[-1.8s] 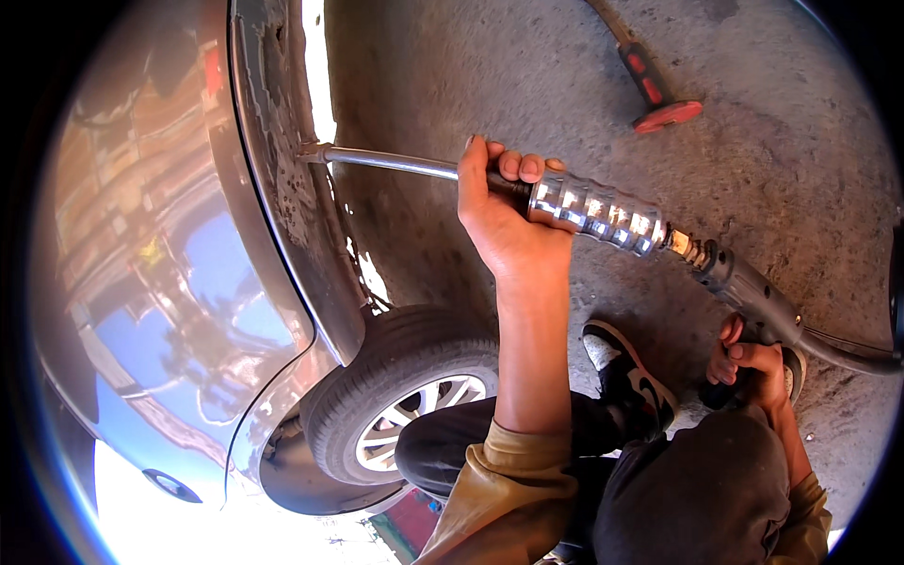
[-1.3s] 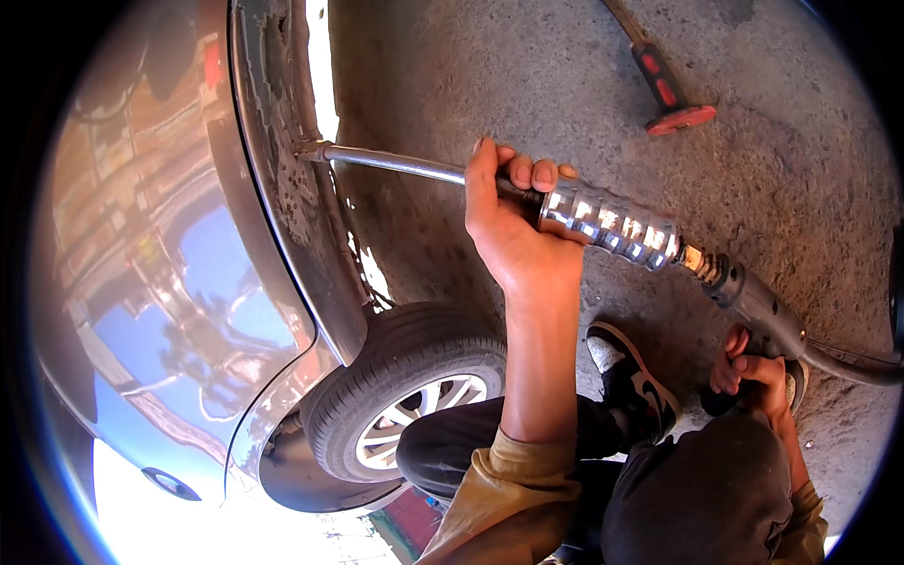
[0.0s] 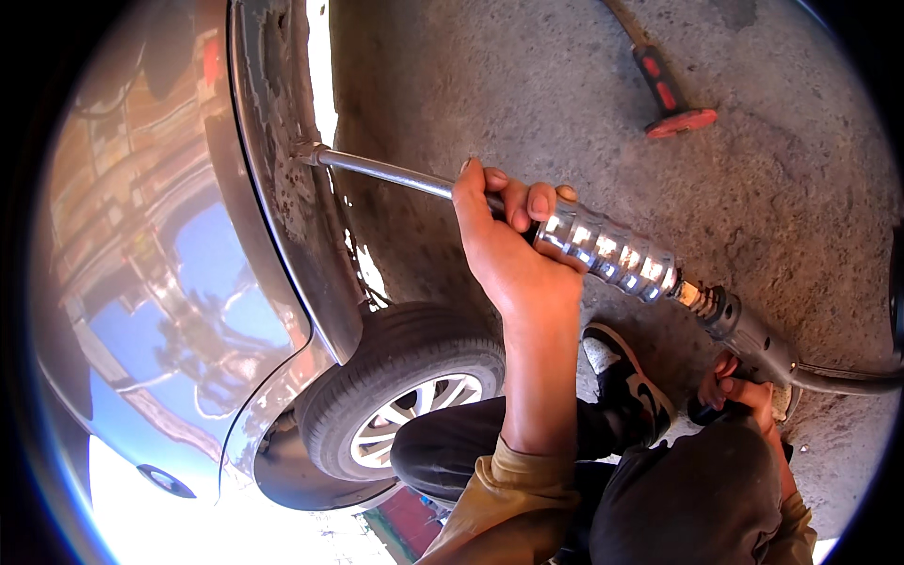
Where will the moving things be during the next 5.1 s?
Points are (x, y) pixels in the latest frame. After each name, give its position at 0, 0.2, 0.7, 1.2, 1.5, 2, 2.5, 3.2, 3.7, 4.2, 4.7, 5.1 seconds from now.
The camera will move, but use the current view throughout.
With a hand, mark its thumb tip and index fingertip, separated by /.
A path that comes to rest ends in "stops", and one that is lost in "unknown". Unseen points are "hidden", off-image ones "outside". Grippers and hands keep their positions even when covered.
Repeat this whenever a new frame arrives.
slide hammer dent puller welding gun: (588, 244) (589, 231) (585, 241) (583, 238) (584, 238) (577, 221) (577, 220) (591, 220) (607, 237) (582, 235) (569, 212) (571, 208)
left hand: (476, 161)/(489, 187) (481, 153)/(493, 172) (467, 161)/(489, 182) (446, 170)/(485, 179) (448, 157)/(482, 175) (395, 123)/(413, 139) (427, 126)/(437, 139) (443, 177)/(500, 169) (462, 188)/(524, 170) (500, 173)/(540, 195) (499, 149)/(530, 165) (498, 142)/(531, 160)
right hand: (726, 380)/(721, 363) (725, 372)/(719, 355) (725, 380)/(721, 360) (724, 375)/(723, 363) (719, 376)/(718, 358) (731, 380)/(725, 358) (731, 376)/(728, 356) (729, 363)/(728, 344) (734, 383)/(737, 365) (724, 372)/(714, 356) (718, 355)/(705, 339) (720, 351)/(708, 335)

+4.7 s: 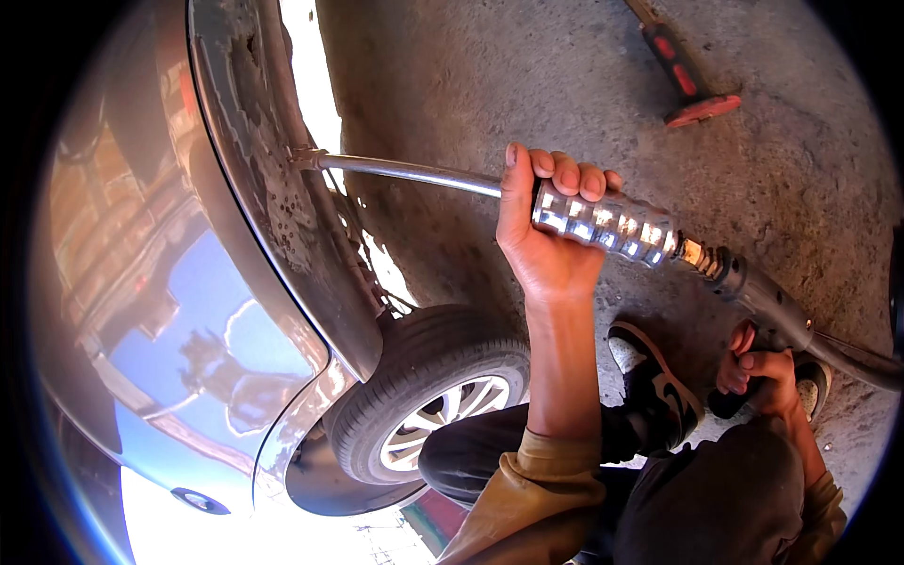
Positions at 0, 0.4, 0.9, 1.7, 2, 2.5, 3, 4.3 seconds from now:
slide hammer dent puller welding gun: (588, 219) (590, 215) (592, 229) (597, 253) (595, 234) (593, 231) (592, 230) (596, 219)
left hand: (503, 157)/(539, 173) (501, 150)/(540, 168) (511, 164)/(544, 182) (520, 191)/(555, 213) (516, 170)/(549, 191) (512, 164)/(547, 188) (507, 163)/(541, 188) (519, 151)/(539, 174)

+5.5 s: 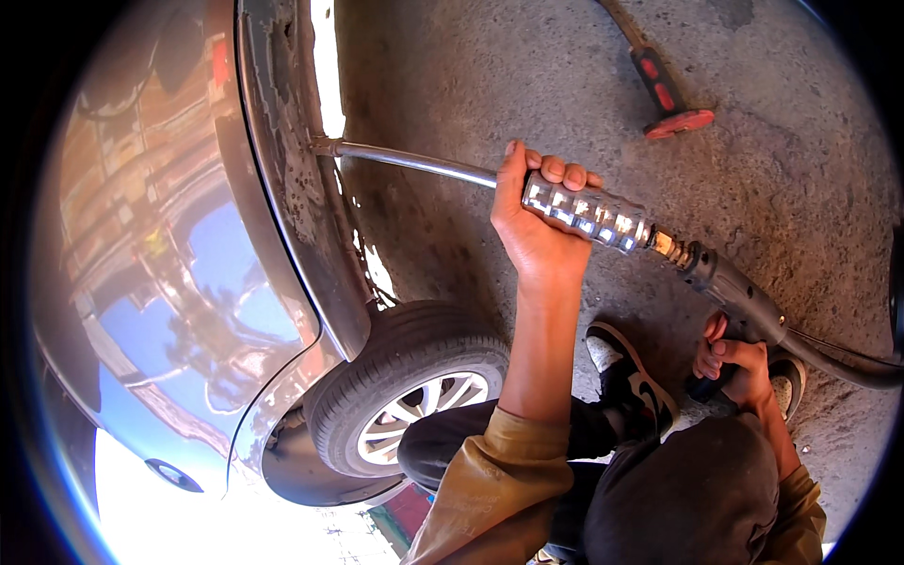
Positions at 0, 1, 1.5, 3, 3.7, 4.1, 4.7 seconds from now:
slide hammer dent puller welding gun: (579, 212) (582, 209) (582, 208) (590, 208) (574, 201) (578, 200) (570, 193)
left hand: (511, 147)/(528, 166) (397, 133)/(414, 145) (418, 131)/(431, 144) (533, 147)/(550, 158) (512, 139)/(530, 153) (513, 138)/(534, 155) (493, 130)/(511, 147)
right hand: (721, 348)/(709, 335) (717, 347)/(704, 334) (719, 350)/(707, 334) (728, 352)/(720, 337) (717, 336)/(707, 322) (717, 329)/(713, 319) (711, 329)/(701, 316)

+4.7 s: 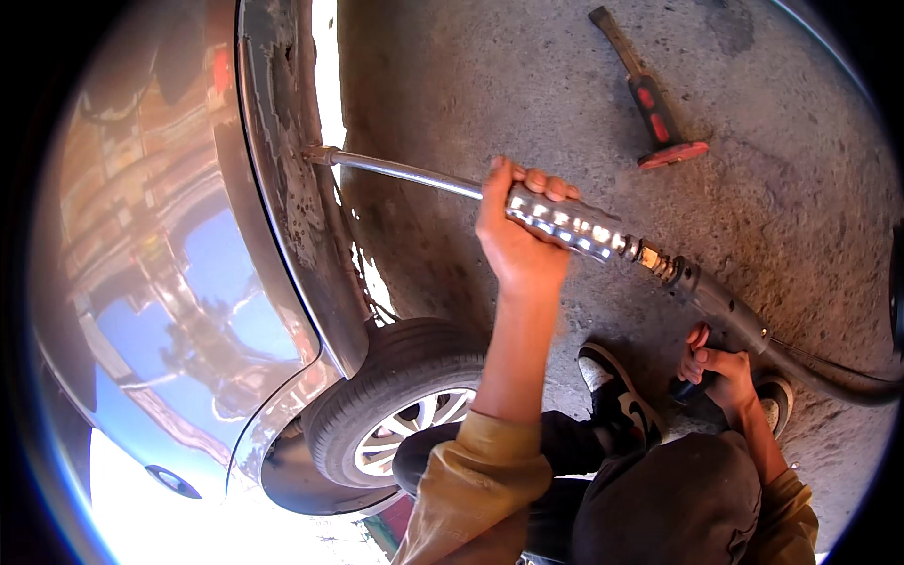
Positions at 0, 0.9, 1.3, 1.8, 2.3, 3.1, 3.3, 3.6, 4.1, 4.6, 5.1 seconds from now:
slide hammer dent puller welding gun: (565, 223) (566, 234) (641, 267) (578, 239) (573, 232) (565, 235) (568, 235) (576, 249) (594, 250) (580, 236) (585, 252)
left hand: (489, 160)/(508, 178) (380, 148)/(394, 160) (597, 209)/(613, 227) (515, 179)/(535, 195) (513, 174)/(531, 187) (506, 177)/(522, 193) (505, 179)/(524, 193) (520, 190)/(535, 206) (535, 186)/(555, 206) (521, 172)/(540, 190) (514, 185)/(541, 205)
right hand: (702, 355)/(692, 341) (702, 367)/(690, 351) (733, 403)/(726, 388) (708, 370)/(701, 356) (705, 366)/(696, 354) (701, 366)/(692, 352) (702, 367)/(692, 354) (704, 376)/(697, 362) (714, 386)/(707, 371) (712, 378)/(705, 363) (710, 388)/(705, 371)

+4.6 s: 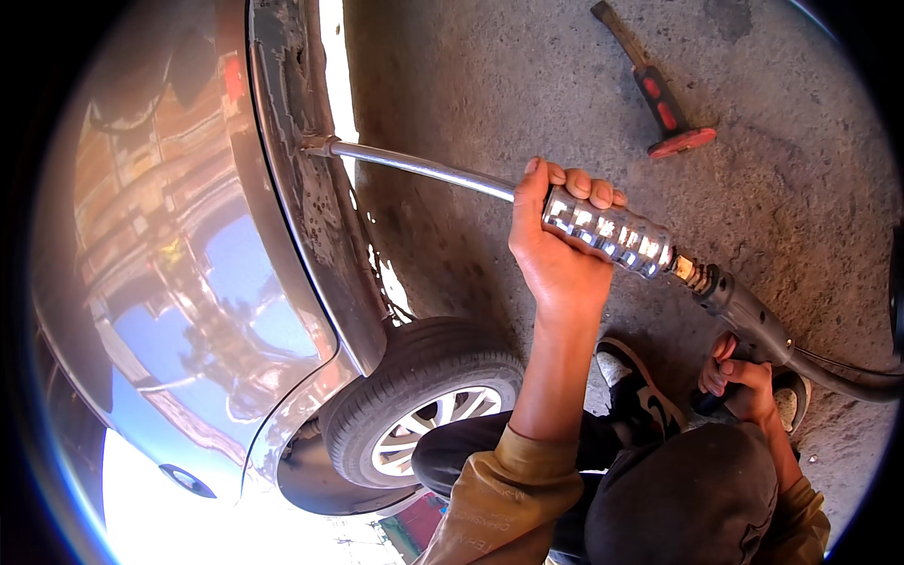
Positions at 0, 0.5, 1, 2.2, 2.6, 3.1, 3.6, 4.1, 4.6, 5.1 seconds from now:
slide hammer dent puller welding gun: (593, 227) (598, 243) (592, 241) (580, 223) (637, 236) (611, 225) (608, 227) (606, 229) (599, 230) (587, 220)
left hand: (533, 165)/(553, 182) (528, 177)/(554, 196) (515, 178)/(541, 197) (393, 141)/(412, 154) (581, 173)/(601, 192) (543, 167)/(567, 184) (539, 165)/(562, 182) (535, 168)/(559, 184) (527, 166)/(549, 183) (456, 144)/(479, 160)
right hand: (728, 368)/(720, 353) (726, 378)/(721, 362) (723, 381)/(725, 368) (729, 378)/(724, 361) (749, 389)/(744, 372) (750, 370)/(738, 362) (746, 369)/(734, 337) (746, 369)/(732, 338) (746, 370)/(732, 343) (744, 366)/(726, 336)

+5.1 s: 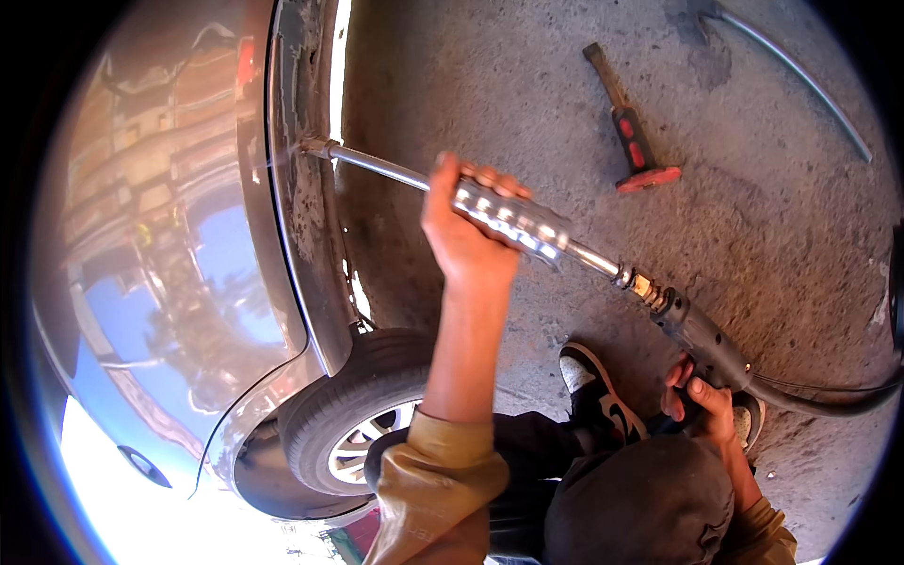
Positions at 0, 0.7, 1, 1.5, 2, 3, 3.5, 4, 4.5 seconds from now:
slide hammer dent puller welding gun: (558, 240) (563, 242) (576, 249) (571, 244) (593, 261) (567, 256) (557, 261) (570, 253) (566, 259)
left hand: (447, 158)/(465, 175) (484, 172)/(503, 188) (513, 195)/(540, 205) (440, 196)/(488, 189) (454, 205)/(519, 209) (444, 195)/(490, 195) (431, 194)/(473, 198) (451, 163)/(480, 182) (468, 183)/(490, 203)
right hand: (699, 382)/(682, 356) (699, 389)/(688, 359) (697, 389)/(687, 361) (691, 387)/(683, 362) (701, 406)/(696, 388) (691, 393)/(683, 376) stops

